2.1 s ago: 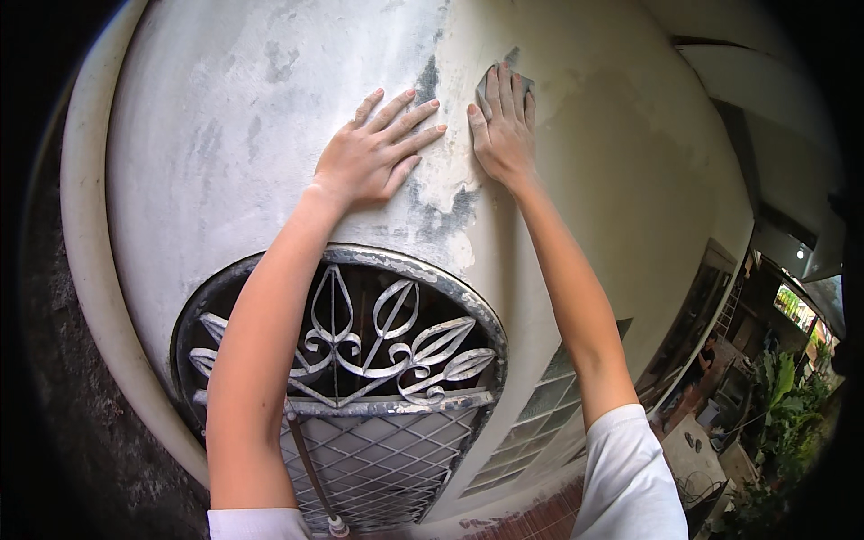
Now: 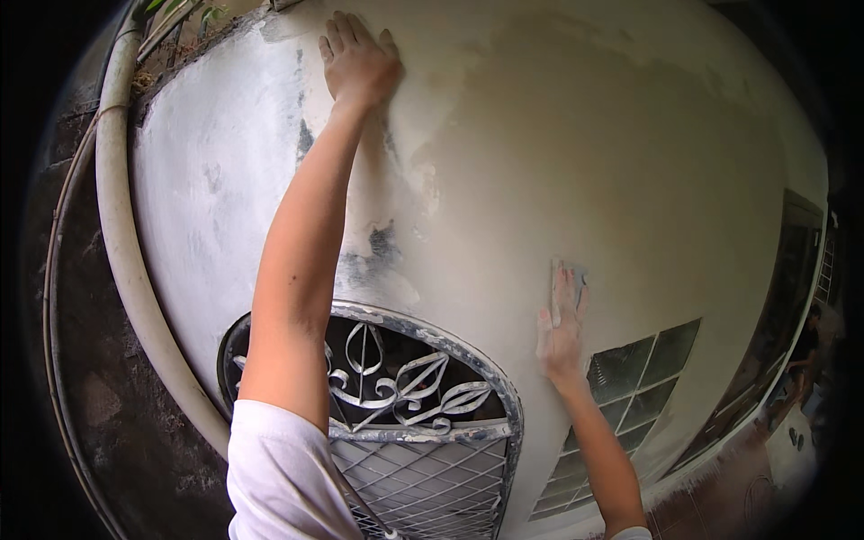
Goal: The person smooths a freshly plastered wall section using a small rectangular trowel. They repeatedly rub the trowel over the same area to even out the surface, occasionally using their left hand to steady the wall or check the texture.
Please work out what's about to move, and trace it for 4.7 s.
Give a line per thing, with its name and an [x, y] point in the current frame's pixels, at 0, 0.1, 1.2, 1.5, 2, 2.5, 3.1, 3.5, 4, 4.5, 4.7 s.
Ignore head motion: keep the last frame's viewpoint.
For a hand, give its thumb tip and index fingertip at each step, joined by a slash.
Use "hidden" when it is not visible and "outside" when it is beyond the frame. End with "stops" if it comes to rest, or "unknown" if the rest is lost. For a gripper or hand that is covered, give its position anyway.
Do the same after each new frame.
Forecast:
small grey rectangular sanding sheet: [567, 288] [561, 286] [445, 257] [418, 191] [426, 174] [393, 62] [406, 89] [433, 150] [406, 86] [417, 114] [417, 20]
left hand: [386, 33]/[347, 15] [390, 36]/[350, 15] [371, 226]/[390, 189] [351, 213]/[365, 175] [255, 182]/[253, 146] [253, 212]/[244, 176] [256, 213]/[248, 176] [255, 213]/[246, 177] [257, 213]/[249, 177] [256, 223]/[247, 187] [261, 234]/[251, 199]
right hand: [545, 311]/[560, 267] [537, 313]/[552, 269] [416, 291]/[436, 230] [397, 224]/[405, 168] [401, 201]/[413, 151] [361, 93]/[387, 45] [377, 120]/[397, 70] [402, 186]/[423, 128] [375, 126]/[406, 71] [381, 146]/[414, 90] [379, 36]/[422, 17]

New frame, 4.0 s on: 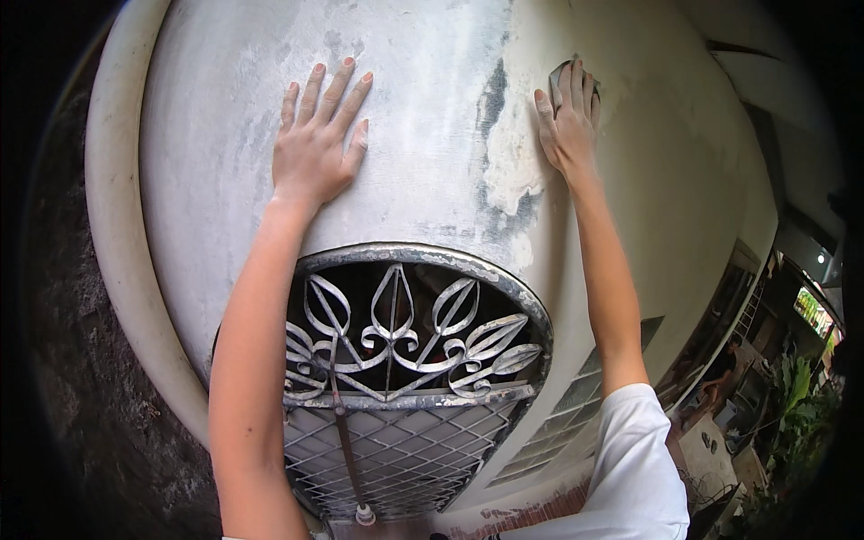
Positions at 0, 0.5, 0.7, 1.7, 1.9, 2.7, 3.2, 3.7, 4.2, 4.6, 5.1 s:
small grey rectangular sanding sheet: [574, 84] [570, 109] [581, 30] [563, 81] [580, 92] [592, 130] [592, 131] [593, 133] [586, 172] [579, 181] [567, 165]
left hand: [356, 125]/[371, 79] [349, 137]/[362, 89] [348, 153]/[358, 105] [380, 167]/[366, 119] [488, 184]/[500, 140] [536, 95]/[533, 52] outside [546, 45]/[548, 10] [542, 135]/[552, 97] [524, 205]/[541, 165] [452, 228]/[482, 197]
right hand: [534, 98]/[570, 68] [530, 118]/[565, 85] [556, 24]/[573, 24] [523, 92]/[553, 59] [546, 103]/[572, 69] [570, 148]/[590, 114] [570, 150]/[589, 116] [571, 152]/[588, 118] [566, 193]/[577, 158] [552, 204]/[570, 167] [534, 183]/[558, 146]

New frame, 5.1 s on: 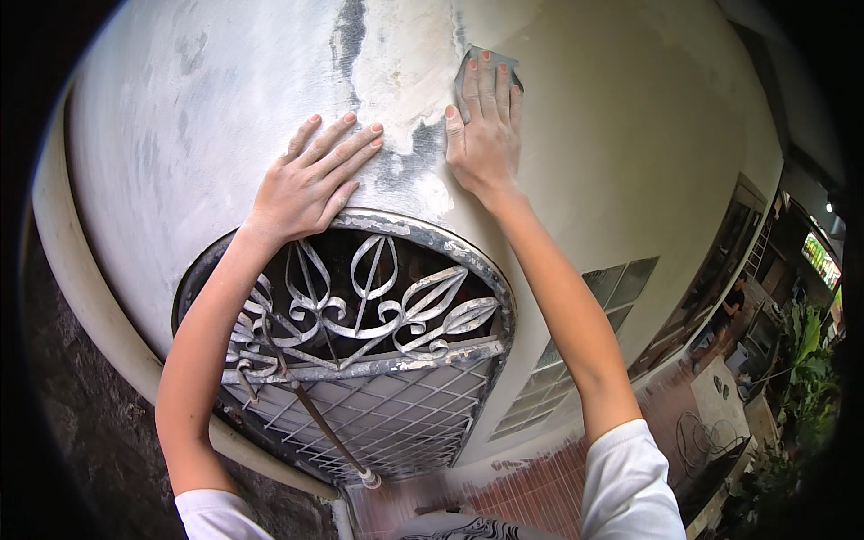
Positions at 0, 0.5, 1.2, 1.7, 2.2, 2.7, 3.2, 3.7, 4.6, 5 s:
small grey rectangular sanding sheet: [487, 84] [476, 100] [417, 146] [422, 139] [414, 132] [395, 122] [371, 132] [364, 118] [347, 123] [422, 130]
left hand: [354, 183]/[381, 140] [307, 186]/[333, 142] [289, 189]/[316, 150] [261, 208]/[285, 171] [271, 217]/[284, 174] [272, 219]/[283, 174] [273, 197]/[294, 155] [295, 88]/[312, 43] [310, 55]/[312, 17] [312, 55]/[316, 16]
right hand: [448, 112]/[471, 63] [433, 129]/[459, 82] [405, 180]/[391, 135] [418, 179]/[389, 142] [405, 176]/[380, 135] [394, 168]/[368, 127] [375, 178]/[349, 136] [362, 167]/[339, 121] [336, 173]/[322, 124] [391, 175]/[394, 122]

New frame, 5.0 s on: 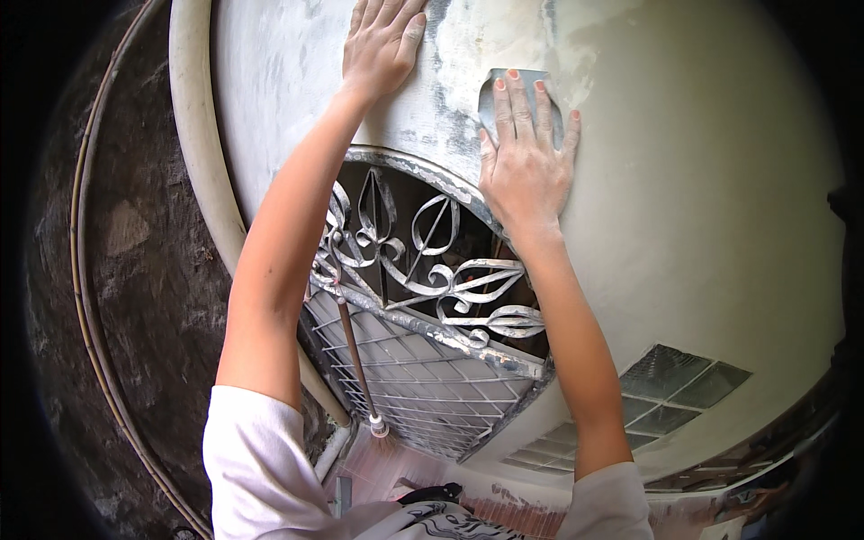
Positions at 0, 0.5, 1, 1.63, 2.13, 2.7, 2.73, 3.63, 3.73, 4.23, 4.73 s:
small grey rectangular sanding sheet: [520, 108] [525, 78] [531, 84] [490, 119] [494, 118] [514, 89] [519, 83] [555, 71] [521, 111] [491, 386] [465, 403]
left hand: [417, 18]/outside [413, 22]/outside [415, 24]/outside [380, 64]/[398, 31] [379, 61]/[403, 29] [380, 61]/[401, 27] [380, 61]/[401, 27] [426, 112]/[444, 70] [453, 115]/[469, 73] [508, 149]/[522, 100] [540, 112]/[552, 60]
right hand: [479, 144]/[490, 93] [480, 111]/[494, 68] [491, 115]/[514, 65] [453, 134]/[490, 91] [457, 136]/[492, 95] [468, 113]/[510, 75] [476, 102]/[519, 66] [512, 80]/[553, 44] [482, 128]/[514, 84] [472, 399]/[493, 368] [459, 418]/[461, 399]

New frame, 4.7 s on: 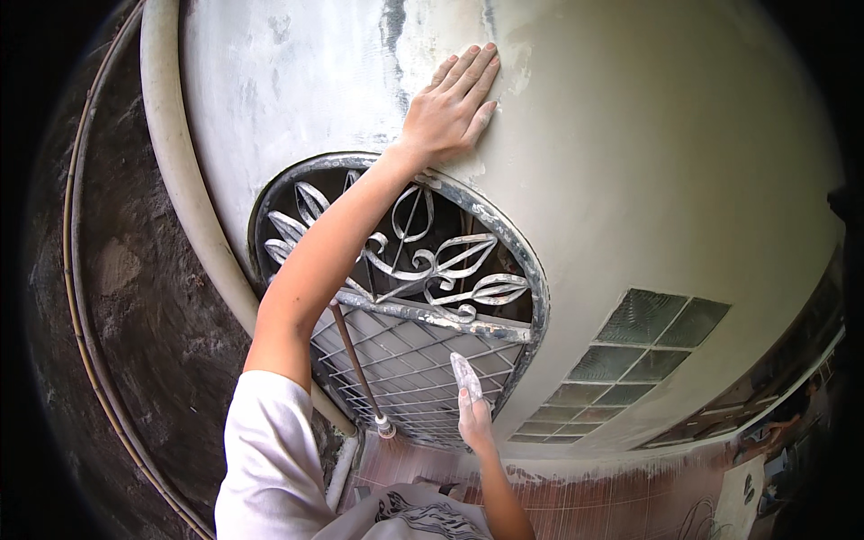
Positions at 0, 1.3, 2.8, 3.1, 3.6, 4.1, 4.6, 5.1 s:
small grey rectangular sanding sheet: [466, 377] [506, 213] [429, 70] outside outside outside stops
left hand: [490, 103]/[495, 57] [401, 52]/[411, 15] [366, 83]/[357, 43] unknown
right hand: [463, 391]/[461, 374] [482, 237]/[498, 194] [398, 99]/[407, 50] [397, 21]/outside outside outside outside outside

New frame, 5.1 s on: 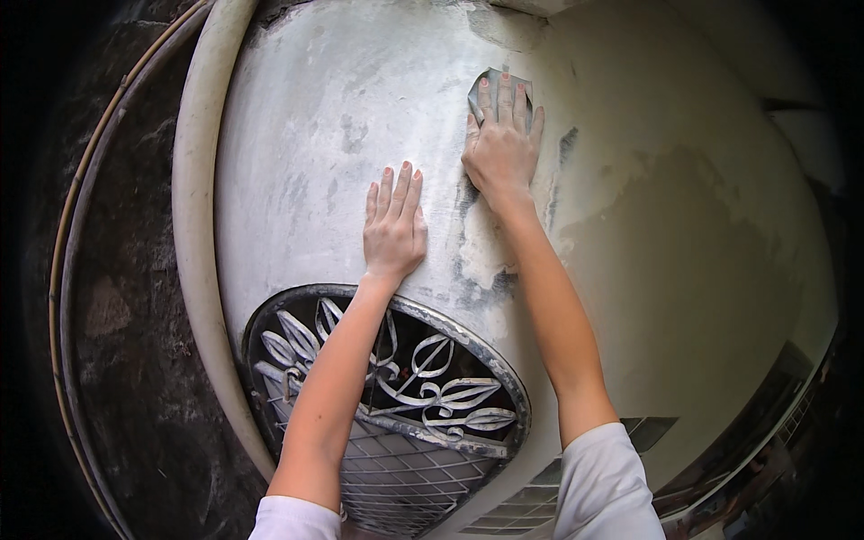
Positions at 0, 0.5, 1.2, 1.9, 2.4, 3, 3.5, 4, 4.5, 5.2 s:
small grey rectangular sanding sheet: [501, 99] [502, 109] [504, 124] [512, 75] [500, 150] [508, 120] [520, 68] [520, 95] [509, 127] [456, 314]

